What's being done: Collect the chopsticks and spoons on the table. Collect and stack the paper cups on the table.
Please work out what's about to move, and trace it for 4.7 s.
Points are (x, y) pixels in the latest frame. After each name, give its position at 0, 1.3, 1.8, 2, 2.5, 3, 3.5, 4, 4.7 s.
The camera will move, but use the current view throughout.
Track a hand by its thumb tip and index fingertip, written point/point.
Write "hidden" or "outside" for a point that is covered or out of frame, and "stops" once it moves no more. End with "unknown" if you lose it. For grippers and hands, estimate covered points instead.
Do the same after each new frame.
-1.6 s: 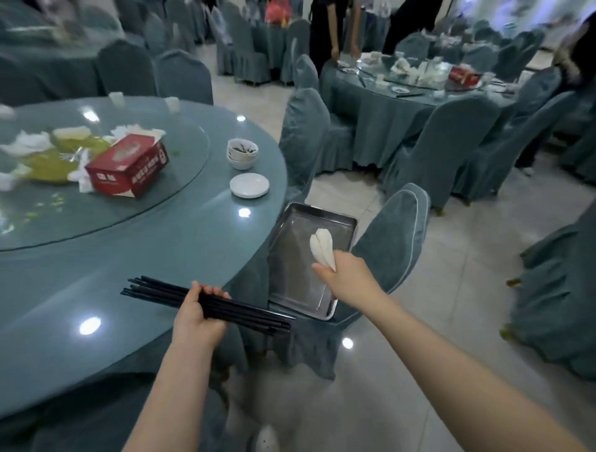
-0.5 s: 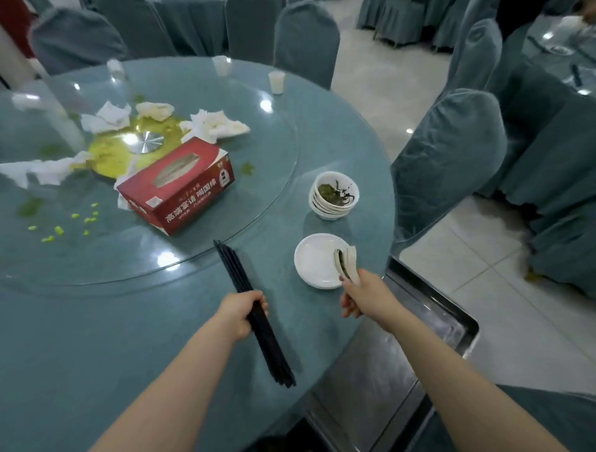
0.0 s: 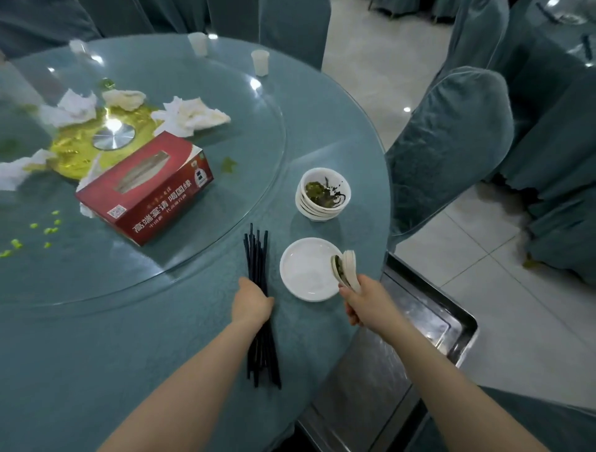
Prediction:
bundle of black chopsticks: (261, 309) (272, 299) stops
bunch of white spoons: (346, 272) (310, 263) (300, 263) (326, 266) (326, 266) (326, 266) hidden hidden hidden
left hand: (271, 296)/(251, 288) (225, 316)/(220, 305) (201, 324)/(197, 312) (162, 331)/(159, 318) outside outside outside outside outside
right hand: (342, 288)/(342, 290) (312, 271)/(316, 267) (291, 275)/(298, 257) (247, 284)/(258, 258) (93, 333)/(108, 300) (23, 306)/(36, 279) (60, 282)/(60, 251) (69, 279)/(70, 252) outside

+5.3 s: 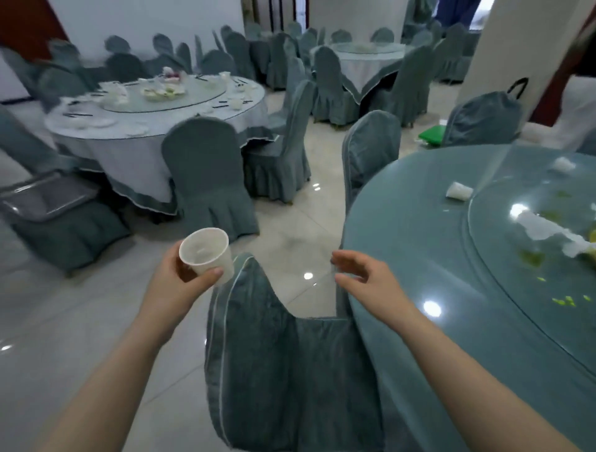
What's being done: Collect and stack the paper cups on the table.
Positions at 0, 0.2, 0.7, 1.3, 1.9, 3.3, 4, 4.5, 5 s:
white paper cup: (208, 255) (98, 254) outside (140, 143) (288, 117) (370, 95) (333, 84) (362, 79) (408, 76)
white paper cup: (459, 192) (459, 192) (459, 192) (459, 192) (459, 192) (412, 159) (356, 87) (368, 80) (413, 81)
left hand: (223, 272)/(208, 241) (119, 270)/(95, 239) outside (147, 152)/(142, 136) (287, 123)/(294, 115) (370, 100)/(375, 95) (333, 93)/(337, 81) (362, 86)/(369, 77) (405, 81)/(416, 76)
right hand: (333, 276)/(331, 253) (240, 254)/(238, 231) (122, 242)/(120, 227) (219, 161)/(219, 153) (326, 155)/(330, 150) (404, 158)/(414, 148) (353, 88)/(362, 77) (366, 82)/(372, 74) (408, 80)/(417, 74)

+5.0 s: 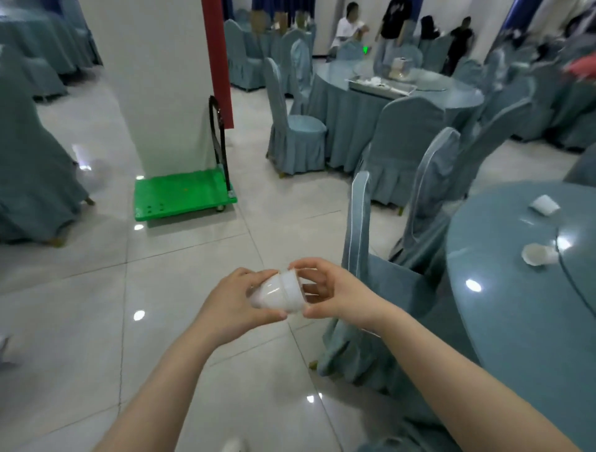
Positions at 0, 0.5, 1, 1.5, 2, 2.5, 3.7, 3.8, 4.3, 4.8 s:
white paper cup: (268, 293) (282, 180) (304, 124) (357, 107) (418, 104) (466, 121) (517, 169) (516, 169) (514, 168) (514, 163)
white paper cup: (291, 291) (288, 166) (308, 107) (360, 91) (422, 88) (471, 100) (529, 151) (528, 150) (527, 146) (528, 142)
white paper cup: (539, 254) (539, 254) (539, 254) (539, 254) (539, 254) (539, 254) (538, 207) (536, 192) (521, 171) (522, 167)
left hand: (287, 317)/(280, 270) (289, 190)/(292, 172) (307, 129)/(309, 116) (356, 110)/(364, 102) (417, 106)/(427, 98) (464, 124)/(476, 117) (508, 172)/(525, 169) (506, 172)/(525, 169) (506, 172)/(528, 171) (508, 167)/(525, 165)
right hand: (302, 316)/(292, 270) (302, 191)/(306, 169) (336, 137)/(338, 130) (378, 136)/(383, 127) (433, 144)/(440, 137) (461, 175)/(471, 173) (526, 208)/(546, 214) (525, 194)/(546, 197) (511, 171)/(532, 171) (531, 181)/(541, 182)

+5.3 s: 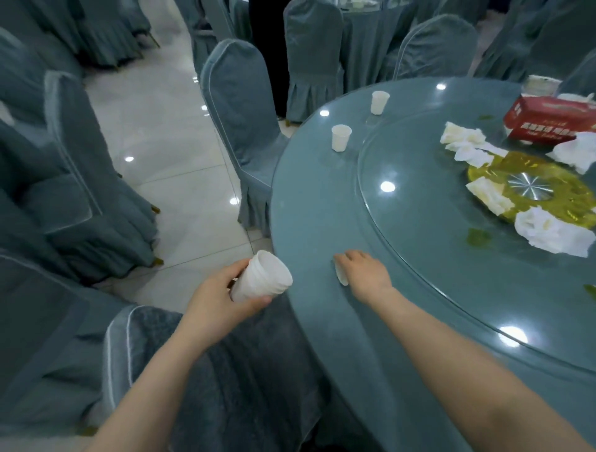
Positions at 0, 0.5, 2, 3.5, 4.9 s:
white paper cup: (253, 282) (76, 351) (24, 194) (227, 72) (298, 54)
white paper cup: (265, 275) (87, 338) (33, 191) (233, 65) (301, 51)
white paper cup: (275, 270) (86, 333) (31, 187) (232, 58) (303, 46)
white paper cup: (345, 270) (217, 313) (61, 188) (243, 62) (307, 51)
white paper cup: (341, 138) (341, 138) (341, 138) (341, 138) (366, 97)
white paper cup: (379, 103) (379, 103) (379, 103) (379, 103) (361, 101)
left hand: (268, 297)/(259, 260) (97, 367)/(76, 317) (41, 212)/(33, 176) (229, 75)/(233, 58) (299, 55)/(300, 47)
right hand: (357, 276)/(342, 257) (203, 348)/(219, 291) (107, 192)/(107, 174) (281, 142)/(303, 133) (359, 102)/(370, 92)

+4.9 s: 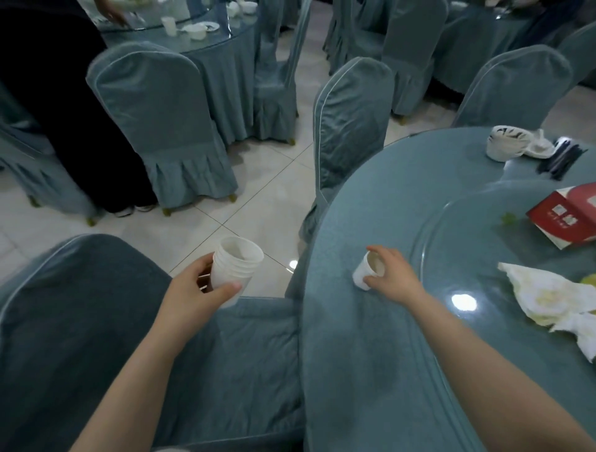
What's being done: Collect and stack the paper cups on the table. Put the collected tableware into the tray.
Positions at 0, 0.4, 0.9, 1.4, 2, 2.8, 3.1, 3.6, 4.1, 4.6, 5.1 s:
white paper cup: (231, 277) (152, 266) outside outside outside (147, 66) (218, 50) (317, 38) (409, 71) (452, 131) (477, 135)
white paper cup: (235, 265) (150, 255) outside outside outside (140, 53) (212, 36) (319, 23) (411, 57) (457, 116) (483, 120)
white paper cup: (237, 257) (151, 247) outside outside outside (139, 49) (212, 32) (322, 18) (412, 53) (460, 113) (485, 117)
white paper cup: (240, 250) (152, 238) outside outside outside (139, 47) (212, 29) (324, 14) (414, 51) (462, 112) (488, 115)
white paper cup: (372, 267) (249, 219) outside outside outside (144, 45) (216, 27) (329, 10) (417, 47) (466, 107) (492, 110)
white paper cup: (366, 274) (224, 230) outside outside outside (137, 42) (212, 25) (325, 11) (415, 49) (463, 110) (489, 113)
left hand: (238, 285)/(224, 252) (158, 282)/(133, 241) outside outside outside (121, 51)/(140, 39) (198, 38)/(210, 23) (304, 10)/(313, 1) (381, 10)/(388, 4) (433, 40)/(440, 37) (451, 54)/(457, 55)
right hand: (366, 281)/(369, 249) (244, 237)/(237, 187) outside outside outside (137, 55)/(158, 50) (202, 37)/(223, 33) (313, 19)/(329, 16) (405, 51)/(416, 52) (453, 108)/(467, 114) (467, 113)/(470, 124)

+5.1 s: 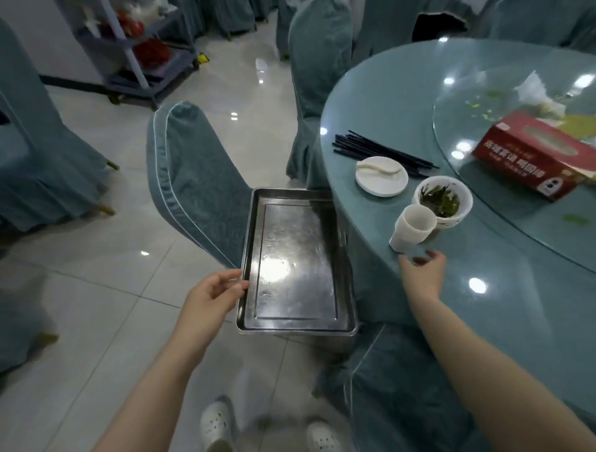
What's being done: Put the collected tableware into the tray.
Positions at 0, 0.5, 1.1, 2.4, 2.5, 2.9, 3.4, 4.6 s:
rectangular steel tray: (296, 261) (296, 261) (296, 261) (239, 223) (244, 225) (208, 203) (342, 174) outside
left hand: (239, 287)/(244, 273) (214, 292)/(220, 288) (240, 310)/(239, 303) (158, 232)/(138, 233) (128, 229)/(106, 232) (7, 222)/outside (127, 178)/(106, 102) (522, 226)/(549, 222)
right hand: (398, 254)/(422, 249) (303, 324)/(307, 322) (306, 332)/(307, 329) (293, 321)/(325, 309) (276, 314)/(308, 301) (262, 309)/(268, 297) (409, 337)/(421, 336) outside

